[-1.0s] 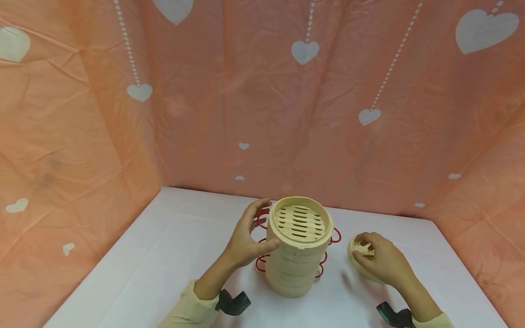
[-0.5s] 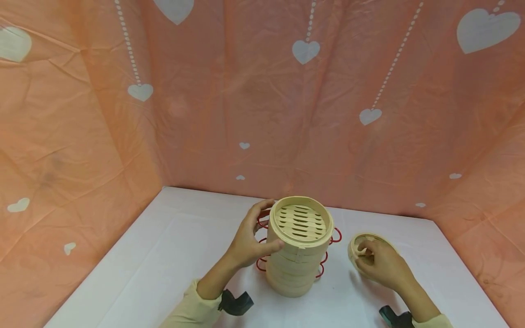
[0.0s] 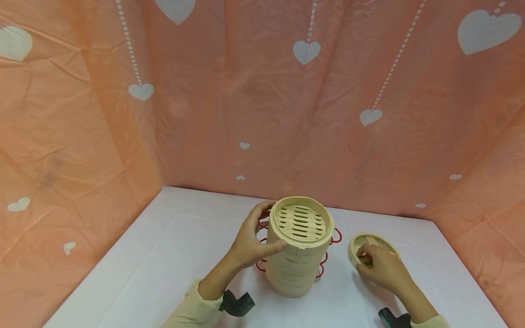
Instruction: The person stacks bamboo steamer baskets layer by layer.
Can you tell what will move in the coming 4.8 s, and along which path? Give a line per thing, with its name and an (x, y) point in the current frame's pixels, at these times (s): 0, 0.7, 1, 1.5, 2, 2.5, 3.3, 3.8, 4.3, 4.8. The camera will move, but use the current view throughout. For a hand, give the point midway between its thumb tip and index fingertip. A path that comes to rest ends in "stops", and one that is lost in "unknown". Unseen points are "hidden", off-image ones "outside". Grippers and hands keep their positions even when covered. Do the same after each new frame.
round bamboo steamer lid: (373, 255) (374, 255) (374, 255) (375, 252) (374, 247) (371, 236) (363, 209) (353, 194) (340, 191) (320, 197)
right hand: (355, 263) (358, 266) (358, 265) (362, 260) (364, 255) (366, 247) (362, 224) (355, 212) (344, 213) (325, 222)

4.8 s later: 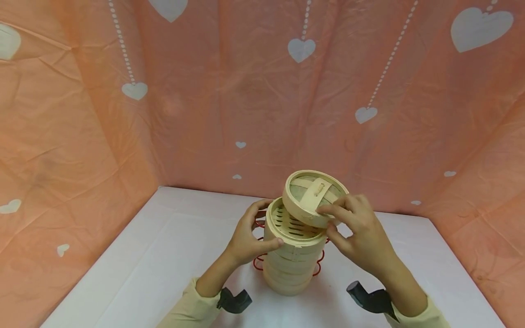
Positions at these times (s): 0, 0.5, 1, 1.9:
round bamboo steamer lid: (316, 196) (303, 205) (300, 208) (299, 210)
right hand: (321, 220) (310, 228) (306, 233) (304, 237)

